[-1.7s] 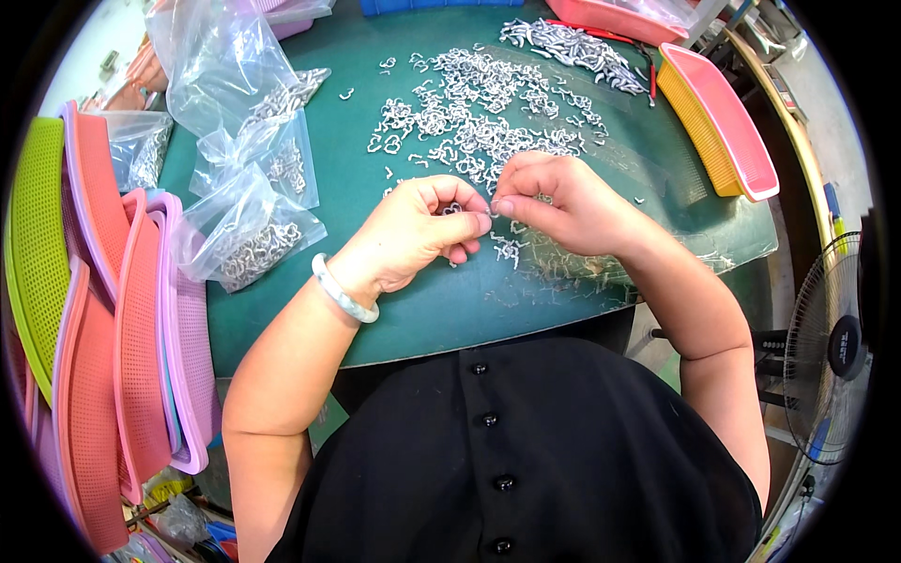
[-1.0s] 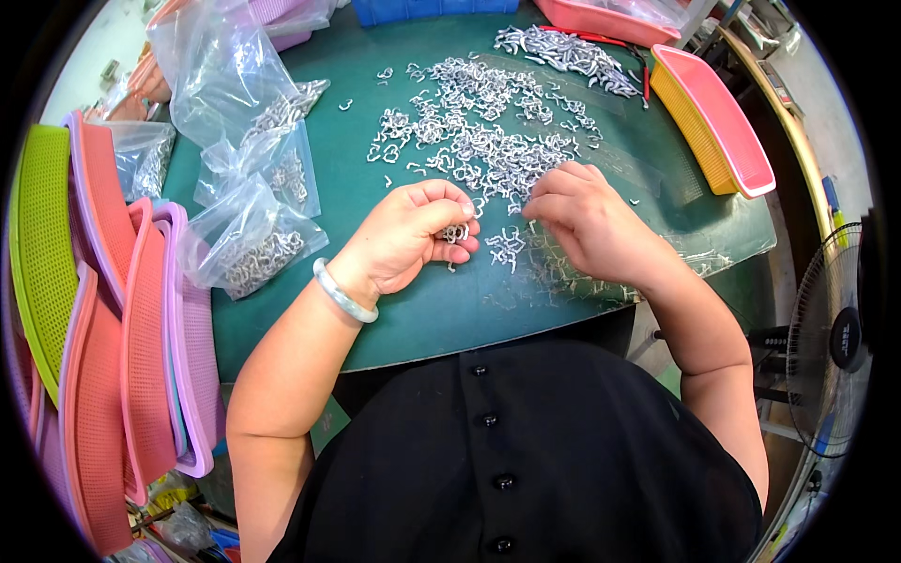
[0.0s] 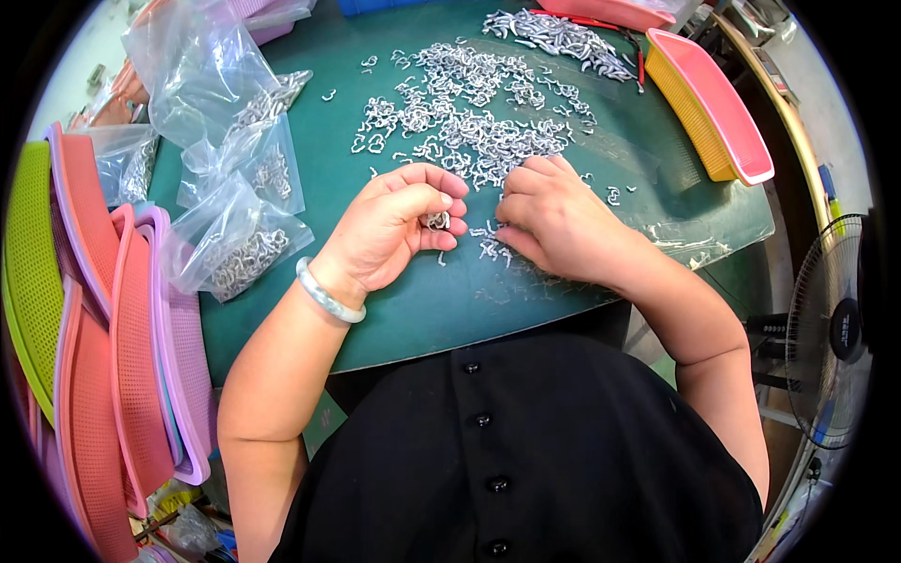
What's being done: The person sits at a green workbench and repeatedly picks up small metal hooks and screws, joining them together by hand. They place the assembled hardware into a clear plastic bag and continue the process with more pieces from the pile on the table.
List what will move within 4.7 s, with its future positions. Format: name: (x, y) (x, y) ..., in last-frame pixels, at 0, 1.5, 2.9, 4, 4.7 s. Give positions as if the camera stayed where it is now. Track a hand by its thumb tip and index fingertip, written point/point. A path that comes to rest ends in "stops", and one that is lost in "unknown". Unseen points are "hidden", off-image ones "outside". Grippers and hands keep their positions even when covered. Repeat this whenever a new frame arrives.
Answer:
handful of small metal hooks: (436, 221) (438, 226) (435, 219) (415, 196) (416, 206)
left hand: (441, 199)/(461, 188) (460, 201)/(468, 197) (448, 184)/(461, 189) (407, 147)/(438, 170) (429, 171)/(438, 172)
right hand: (509, 240)/(517, 226) (509, 221)/(510, 220) (486, 189)/(485, 190) (475, 179)/(478, 169) (458, 160)/(467, 165)

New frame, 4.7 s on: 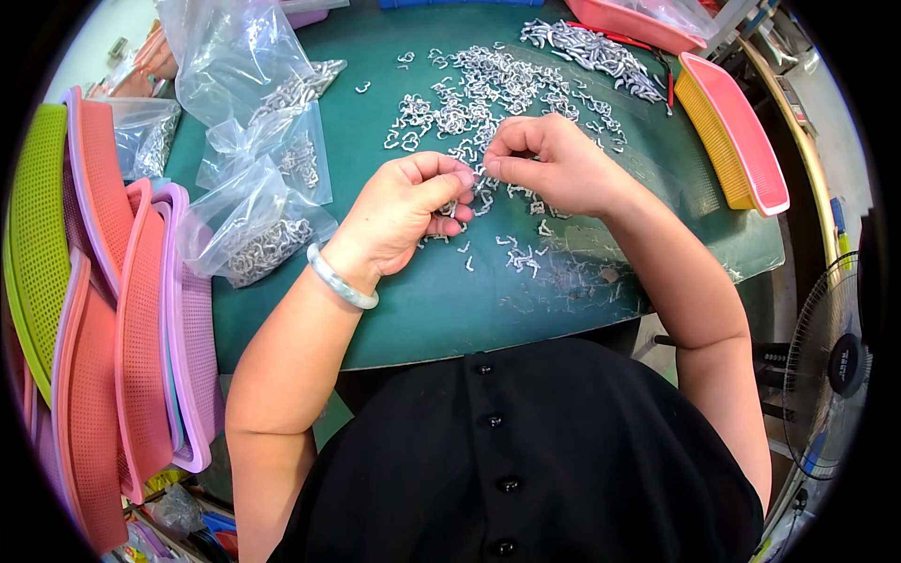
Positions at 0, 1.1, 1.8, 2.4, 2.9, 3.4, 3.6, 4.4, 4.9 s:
handful of small metal hooks: (448, 208) (448, 200) (422, 187) (429, 191) (447, 200) (415, 181) stops
left hand: (465, 175)/(472, 177) (452, 165)/(465, 166) (428, 147)/(435, 155) (436, 149)/(459, 160) (445, 151)/(476, 173) (421, 147)/(438, 148) (420, 148)/(435, 145) (427, 143)/(432, 146) (424, 151)/(431, 143)
right hand: (493, 167)/(501, 172) (495, 184)/(488, 178) (501, 192)/(489, 178) (512, 178)/(499, 163) (491, 181)/(485, 170) (465, 124)/(454, 115) (468, 124)/(465, 118) (475, 130)/(462, 123) (471, 132)/(461, 125)

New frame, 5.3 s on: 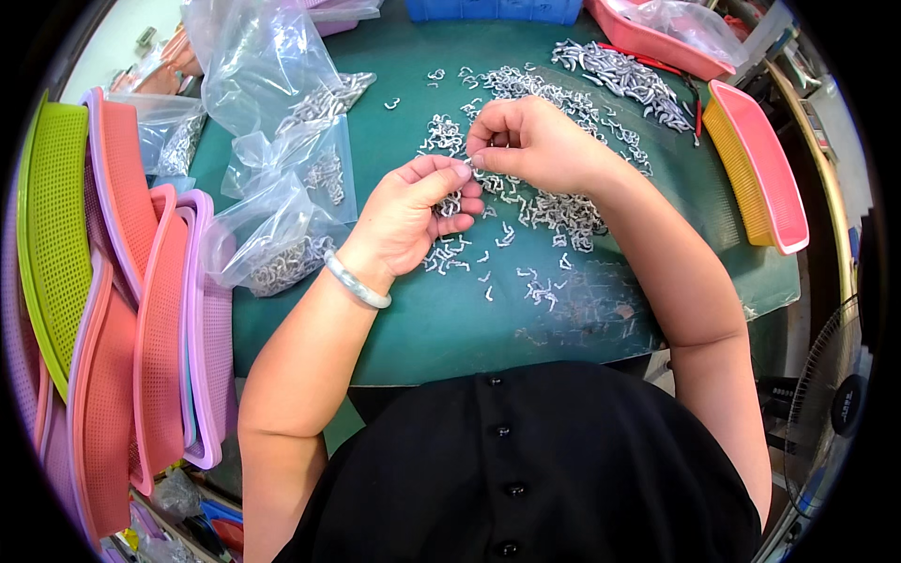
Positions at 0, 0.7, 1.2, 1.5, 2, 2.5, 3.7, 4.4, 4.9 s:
handful of small metal hooks: (449, 204) (439, 205) (436, 201) (433, 201) (442, 202) (450, 209) (512, 209) (512, 205) (510, 196)
left hand: (461, 166)/(467, 171) (450, 177)/(452, 171) (440, 168)/(446, 169) (441, 164)/(442, 173) (451, 164)/(464, 172) (468, 172)/(471, 177) (535, 177)/(547, 184) (539, 176)/(545, 173) (549, 186)/(545, 188)
right hand: (482, 162)/(479, 155) (510, 150)/(500, 147) (505, 149)/(498, 143) (499, 130)/(501, 131) (480, 138)/(480, 144) (476, 148)/(469, 150) (609, 198)/(607, 192) (574, 173)/(569, 172) (572, 184)/(569, 180)

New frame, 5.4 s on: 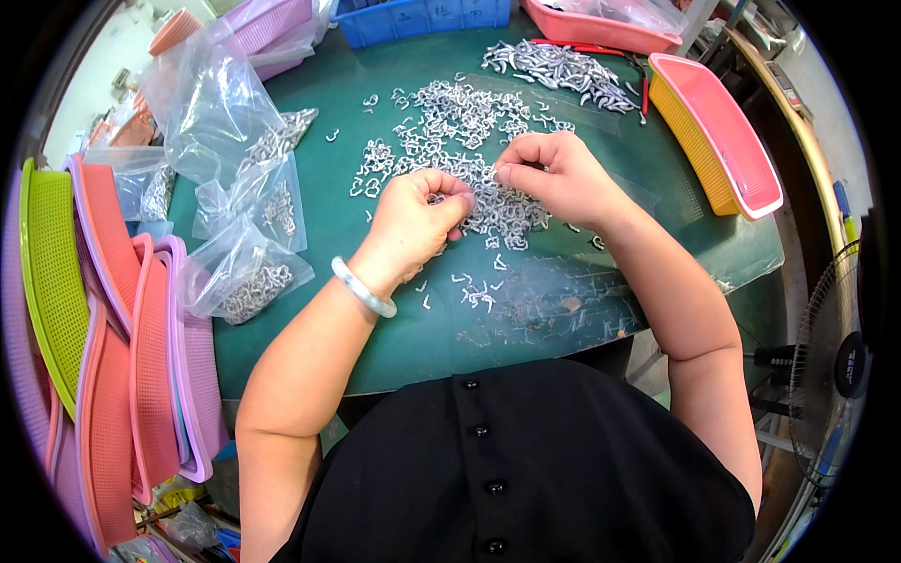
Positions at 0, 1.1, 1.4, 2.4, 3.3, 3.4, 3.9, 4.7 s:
handful of small metal hooks: (438, 200) (436, 210) (452, 218) (442, 214) (453, 222) (453, 221) stops
left hand: (473, 196)/(470, 196) (435, 180)/(443, 179) (465, 188)/(473, 184) (449, 191)/(452, 184) (472, 184)/(475, 193) (474, 186)/(476, 197) (475, 188)/(477, 195) (464, 178)/(468, 187)

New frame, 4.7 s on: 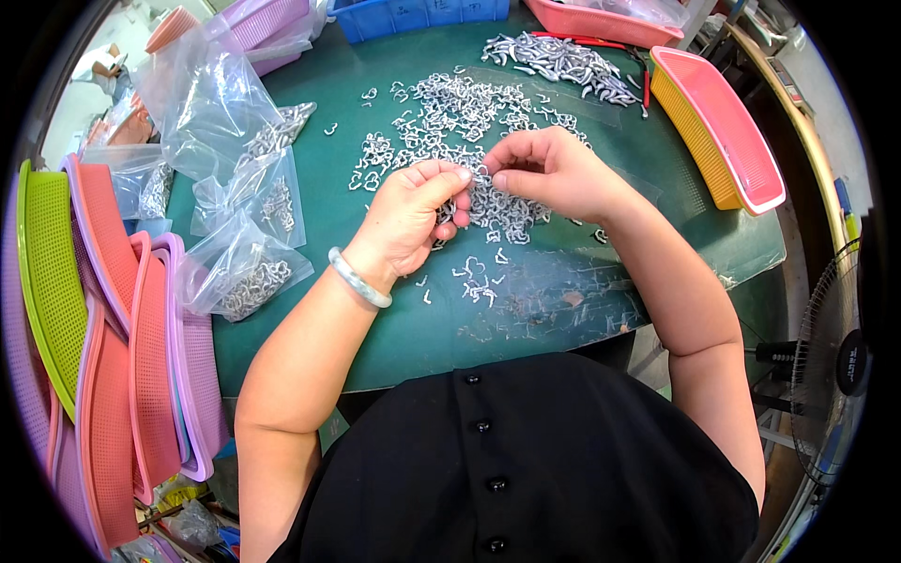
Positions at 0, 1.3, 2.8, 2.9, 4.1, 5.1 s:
handful of small metal hooks: (446, 211) (446, 203) (441, 210) (441, 210) (432, 198) (428, 194)
left hand: (464, 170)/(469, 179) (458, 174)/(459, 169) (468, 180)/(469, 172) (468, 179)/(469, 171) (438, 167)/(449, 163) (434, 164)/(440, 160)
right hand: (495, 183)/(488, 173) (492, 182)/(491, 178) (500, 177)/(494, 170) (498, 178)/(493, 170) (496, 194)/(501, 188) (491, 197)/(484, 185)

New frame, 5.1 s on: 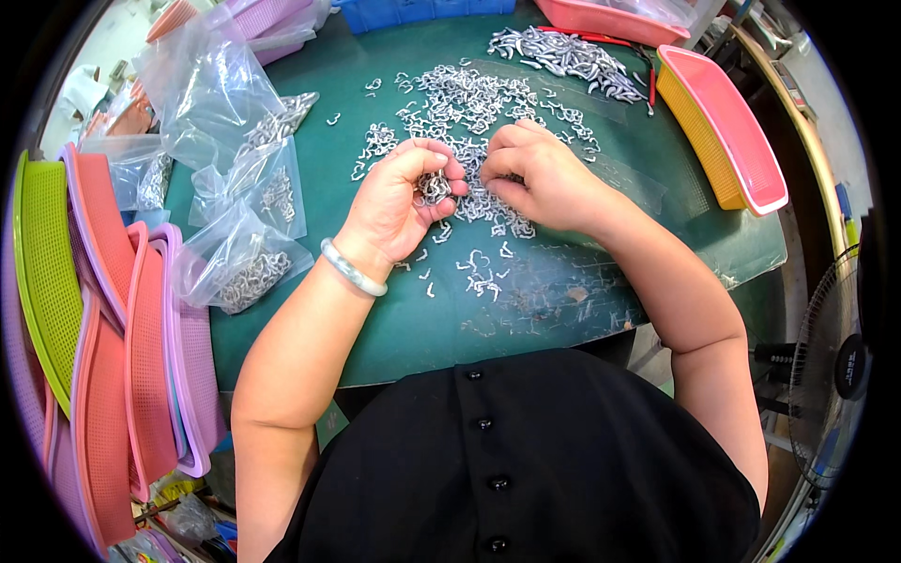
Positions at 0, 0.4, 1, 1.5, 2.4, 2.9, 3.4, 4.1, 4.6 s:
handful of small metal hooks: (432, 186) (434, 192) (450, 210) (452, 212) (451, 212) (448, 205) (445, 196) (454, 207) (459, 207)
left hand: (439, 156)/(445, 152) (446, 158)/(454, 156) (473, 177)/(477, 172) (476, 178)/(482, 176) (476, 180)/(480, 186) (466, 168)/(471, 171) (448, 156)/(455, 160) (471, 175)/(480, 170) (475, 174)/(481, 173)
right hand: (496, 190)/(489, 178) (494, 184)/(491, 177) (496, 150)/(490, 154) (500, 145)/(495, 151) (508, 134)/(501, 142) stops

